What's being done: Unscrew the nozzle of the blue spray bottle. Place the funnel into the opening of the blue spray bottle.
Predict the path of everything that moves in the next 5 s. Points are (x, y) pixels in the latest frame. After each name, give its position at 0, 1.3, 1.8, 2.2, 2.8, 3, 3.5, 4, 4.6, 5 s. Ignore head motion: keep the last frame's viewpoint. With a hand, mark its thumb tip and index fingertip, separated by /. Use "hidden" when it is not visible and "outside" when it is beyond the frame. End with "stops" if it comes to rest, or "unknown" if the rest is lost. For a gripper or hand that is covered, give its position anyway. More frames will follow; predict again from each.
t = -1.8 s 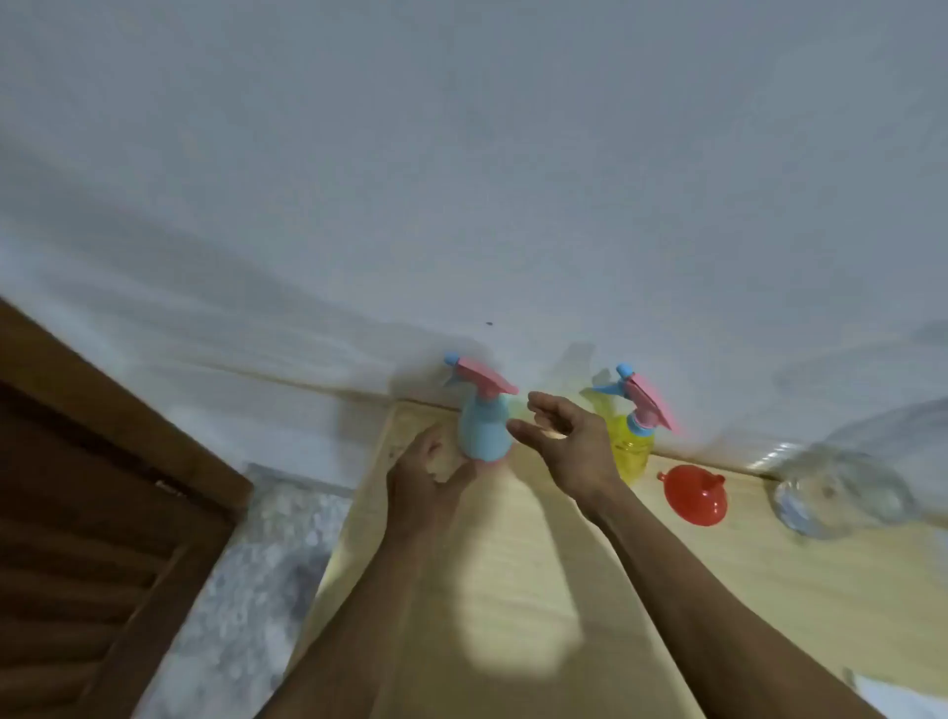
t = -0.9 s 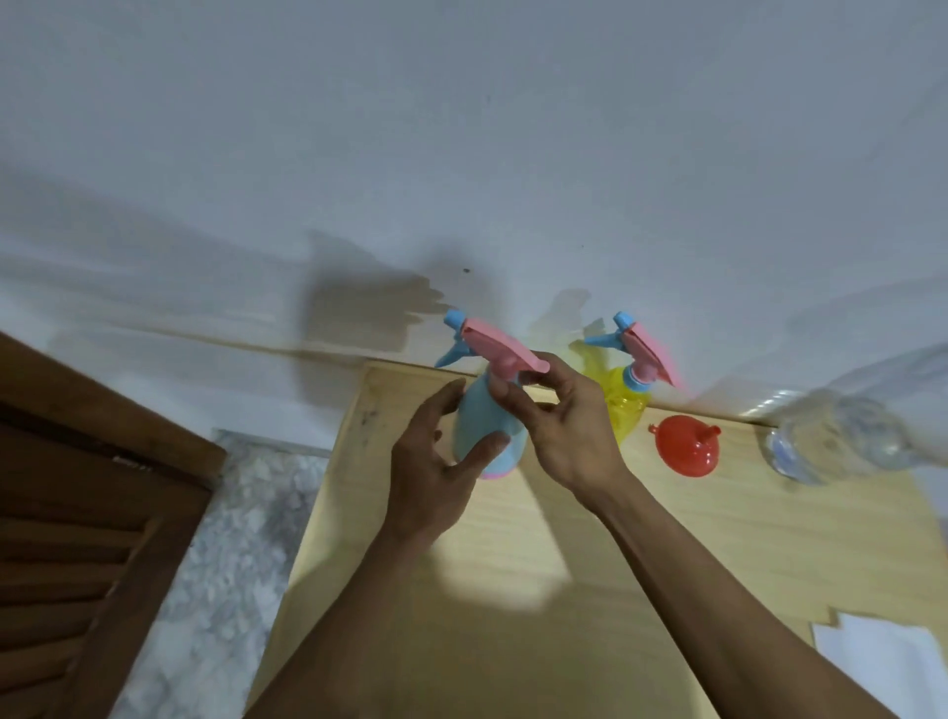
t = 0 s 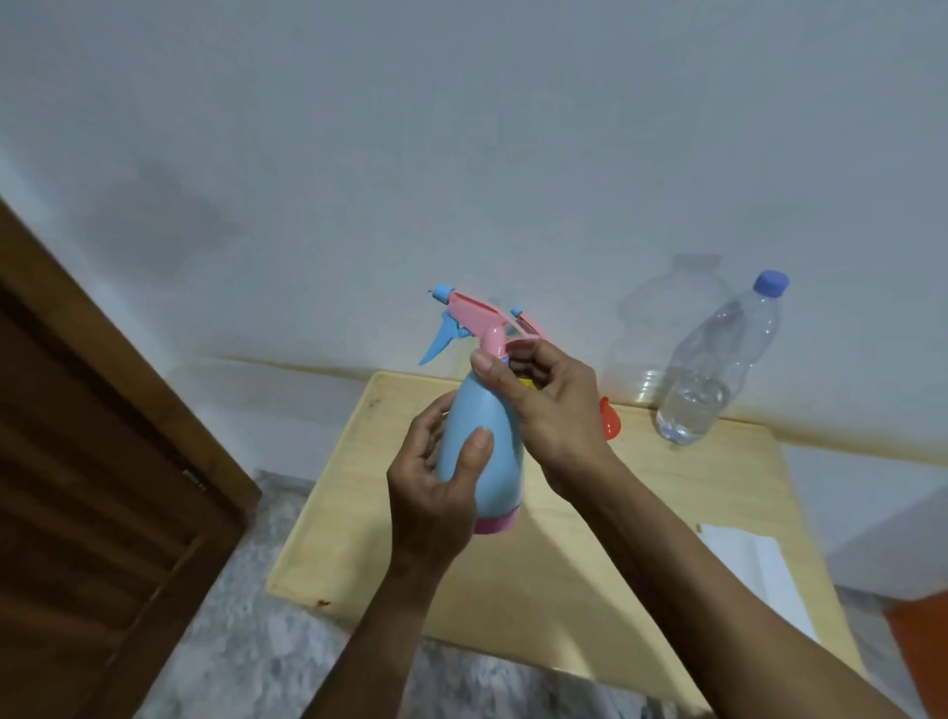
blue spray bottle body: (483, 448) (397, 398) (391, 401) (382, 410) (355, 467) (380, 463) (460, 474) (476, 480) stops
pink and blue spray nozzle: (474, 319) (428, 249) (414, 255) (401, 265) (595, 211) (574, 344) (538, 457) (530, 469) stops
red funnel: (609, 420) (609, 420) (609, 420) (609, 420) (609, 420) (609, 420) (609, 420) (609, 420) (609, 420) (587, 417)
left hand: (482, 431)/(461, 395) (386, 379)/(387, 345) (405, 381)/(381, 341) (397, 399)/(375, 350) (365, 469)/(358, 418) (391, 470)/(378, 424) (471, 487)/(452, 453) (489, 495)/(466, 462) stops
right hand: (476, 353)/(487, 354) (401, 289)/(400, 296) (402, 285)/(415, 283) (392, 304)/(423, 301) (560, 262)/(554, 270) (561, 370)/(553, 384) (540, 467)/(542, 480) (541, 469)/(548, 481) (538, 467)/(546, 487) (571, 417)/(604, 415)

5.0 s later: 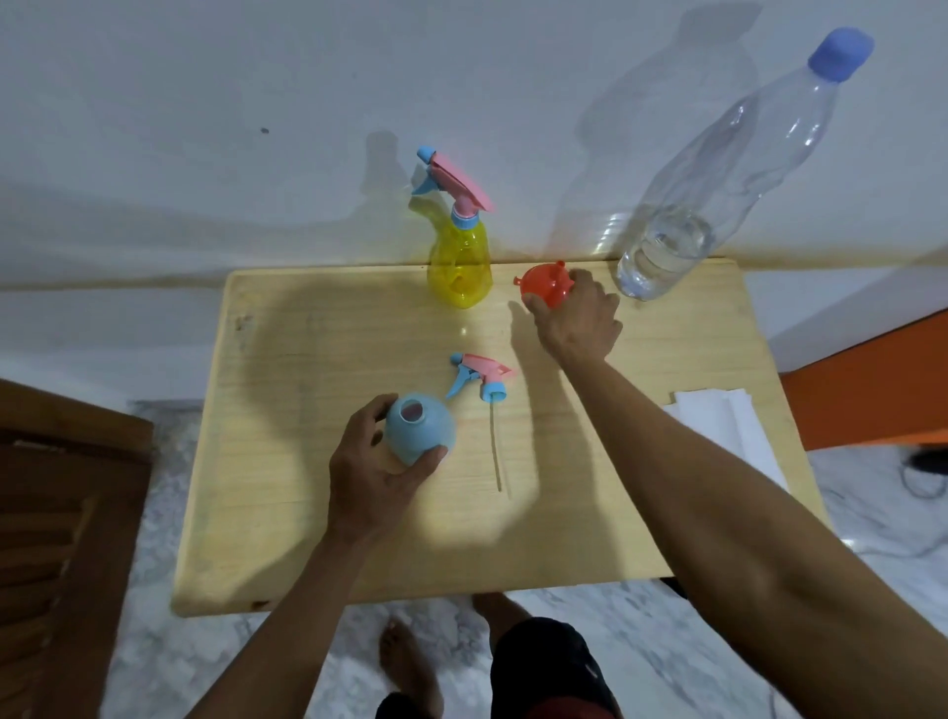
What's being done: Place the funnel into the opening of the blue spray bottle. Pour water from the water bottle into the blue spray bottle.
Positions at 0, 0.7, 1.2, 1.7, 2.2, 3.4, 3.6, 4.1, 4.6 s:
red funnel: (545, 285) (547, 276) (540, 286) (436, 352) (407, 376) (398, 397) stops
clear plastic water bottle: (732, 178) (732, 178) (732, 178) (732, 178) (732, 178) (732, 178) (732, 178) (732, 178) (752, 185)
blue bottle cap: (840, 55) (840, 55) (840, 55) (840, 55) (840, 55) (840, 55) (840, 55) (840, 55) (868, 39)
left hand: (442, 450)/(397, 400) (440, 452)/(396, 400) (442, 462)/(399, 403) (441, 459)/(400, 402) (441, 458)/(398, 403) (462, 564)/(442, 515) (548, 545)/(528, 491) (745, 279)/(688, 223) (835, 143)/(762, 85)
right hand: (530, 296)/(570, 283) (526, 276)/(575, 247) (527, 280)/(548, 251) (419, 376)/(473, 309) (389, 431)/(448, 350) (586, 515)/(622, 476) (686, 481)/(701, 460) outside (870, 39)/(866, 21)

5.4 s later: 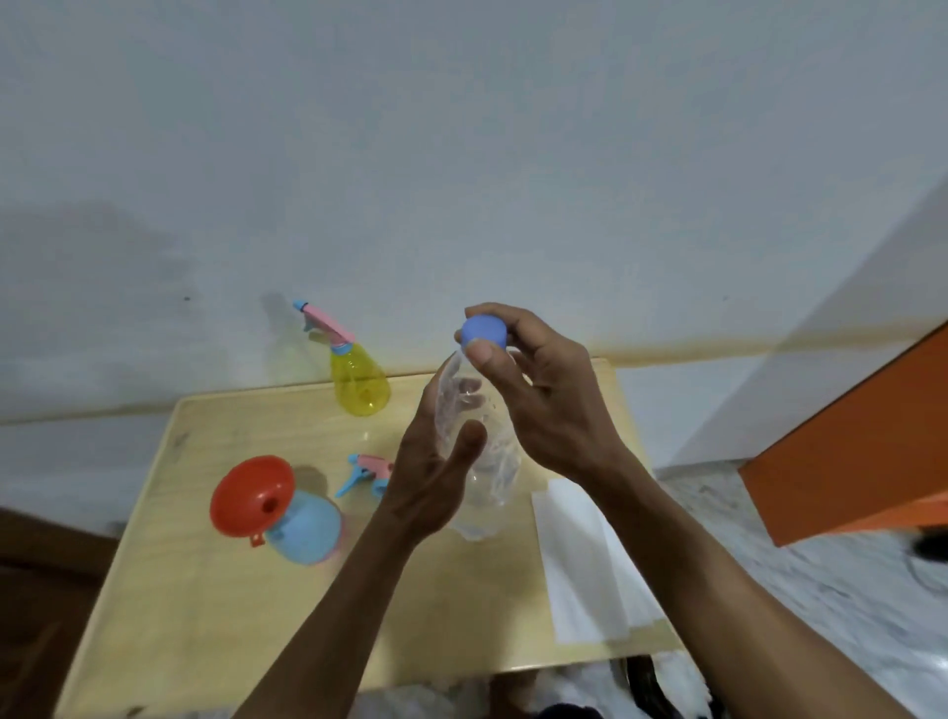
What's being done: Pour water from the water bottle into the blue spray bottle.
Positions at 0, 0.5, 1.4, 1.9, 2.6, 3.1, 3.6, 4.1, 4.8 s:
clear plastic water bottle: (478, 437) (457, 560) (462, 567) (462, 567) (455, 550) (455, 531) (453, 524) (456, 527) (462, 521)
blue bottle cap: (483, 332) (445, 502) (452, 511) (455, 511) (443, 473) (523, 508) (518, 535) stops
left hand: (489, 413)/(457, 355) (466, 571)/(417, 472) (482, 588)/(440, 499) (482, 580)/(439, 497) (476, 588)/(424, 488) (473, 567)/(420, 479) (471, 562)/(414, 474) (475, 579)/(422, 491) (403, 567)/(333, 483)
right hand: (474, 342)/(470, 319) (440, 509)/(437, 472) (420, 522)/(447, 482) (428, 523)/(439, 471) (441, 482)/(424, 432) (516, 523)/(522, 500) (520, 537)/(515, 505) (465, 615)/(481, 496) (412, 569)/(469, 486)

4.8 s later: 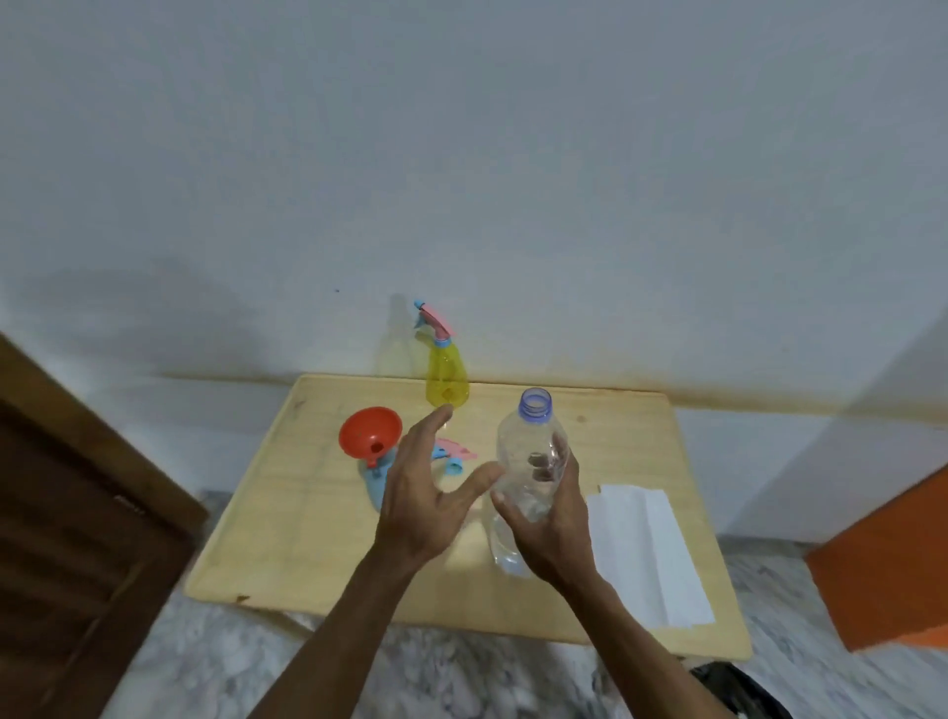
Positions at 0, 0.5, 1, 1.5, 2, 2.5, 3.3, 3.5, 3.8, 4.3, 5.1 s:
clear plastic water bottle: (530, 477) (525, 398) (479, 414) (490, 438) (494, 442) (495, 442) (497, 442) (497, 441) (497, 442) (498, 444) (504, 428)
left hand: (498, 464)/(450, 407) (395, 450)/(329, 421) (395, 452)/(343, 416) (391, 454)/(354, 416) (391, 453)/(362, 417) (390, 453)/(361, 415) (391, 453)/(359, 414) (391, 453)/(359, 412) (390, 451)/(358, 413) (390, 451)/(360, 412) (388, 452)/(350, 412)
right hand: (493, 492)/(548, 427) (487, 416)/(564, 322) (443, 429)/(437, 332) (462, 451)/(427, 377) (463, 454)/(428, 382) (463, 453)/(426, 384) (465, 455)/(426, 385) (465, 454)/(426, 385) (466, 453)/(426, 384) (466, 457)/(429, 386) (478, 435)/(539, 365)

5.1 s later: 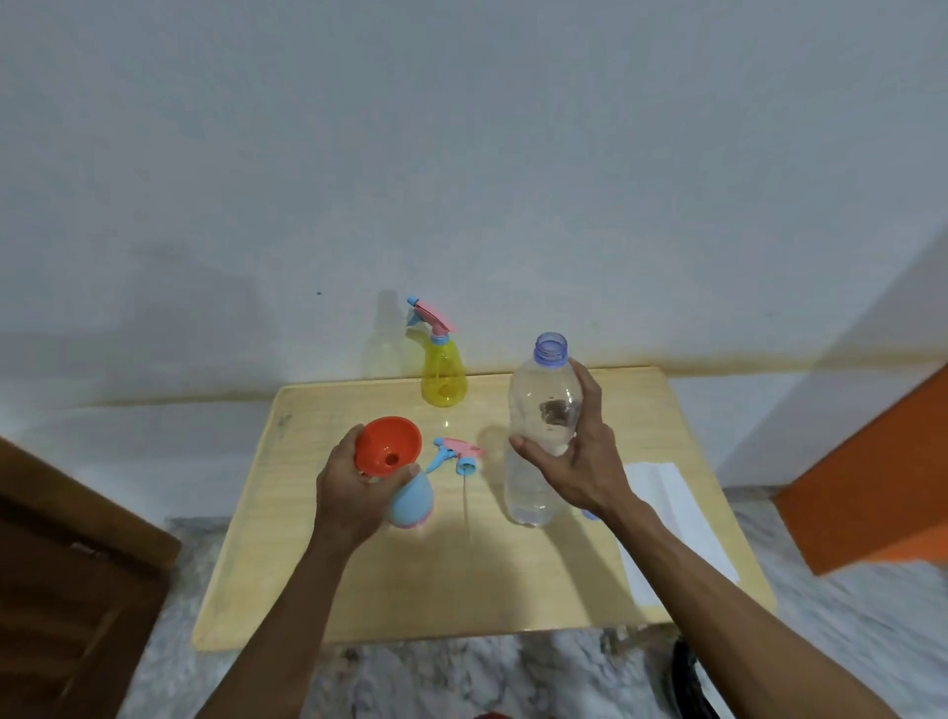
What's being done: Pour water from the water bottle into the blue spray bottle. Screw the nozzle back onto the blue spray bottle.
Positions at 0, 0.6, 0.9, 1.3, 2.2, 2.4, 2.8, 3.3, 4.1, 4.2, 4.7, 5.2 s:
blue spray bottle body: (410, 500) (410, 500) (410, 500) (410, 500) (410, 500) (410, 500) (410, 500) (410, 500) (410, 500) (410, 500) (403, 491) (396, 485)
red funnel: (387, 446) (389, 447) (387, 448) (388, 447) (493, 460) (500, 471) (503, 479) (505, 482) (487, 489) stops
clear plastic water bottle: (542, 430) (575, 437) (577, 439) (577, 439) (577, 436) (576, 434) (578, 433) (577, 435) (583, 428) stops
left hand: (413, 467)/(362, 428) (419, 467)/(365, 428) (420, 467)/(360, 429) (419, 467)/(364, 432) (517, 465)/(475, 449) (525, 475)/(490, 471) (525, 471)/(483, 473) (520, 483)/(489, 486) (367, 504)/(346, 456) (389, 512)/(358, 463) (423, 503)/(382, 467) (410, 484)/(379, 456)
right hand: (514, 440)/(571, 360) (544, 452)/(605, 376) (546, 457)/(608, 385) (544, 458)/(608, 386) (542, 454)/(604, 390) (542, 457)/(600, 394) (541, 456)/(601, 392) (541, 458)/(601, 393) (456, 441)/(471, 442) (453, 433)/(472, 431) (450, 451)/(479, 445) (443, 441)/(474, 445)

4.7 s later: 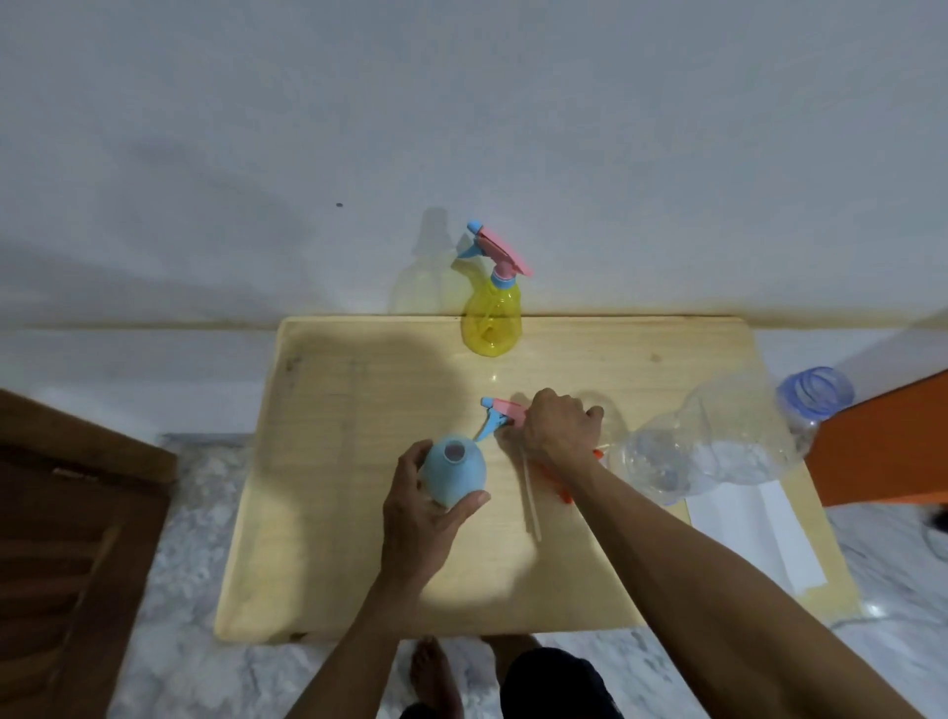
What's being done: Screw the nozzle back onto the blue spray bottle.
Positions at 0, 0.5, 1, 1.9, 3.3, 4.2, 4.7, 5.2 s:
blue spray bottle body: (453, 470) (449, 467) (414, 424) (407, 467) (367, 414) (341, 389) (332, 374) (346, 377)
pink and blue spray nozzle: (504, 412) (503, 400) (517, 298) outside (286, 181) (290, 119) (293, 93) (304, 75)
left hand: (489, 499)/(432, 446) (478, 482)/(431, 437) (420, 434)/(380, 378) (432, 528)/(375, 400) (381, 445)/(341, 343) (332, 404)/(313, 313) (306, 385)/(303, 293) (328, 393)/(324, 300)
right hand: (508, 422)/(540, 413) (503, 412)/(537, 416) (510, 340)/(539, 345) outside (257, 279)/(391, 191) (252, 230)/(260, 214) (249, 225)/(255, 222) (271, 210)/(253, 216)

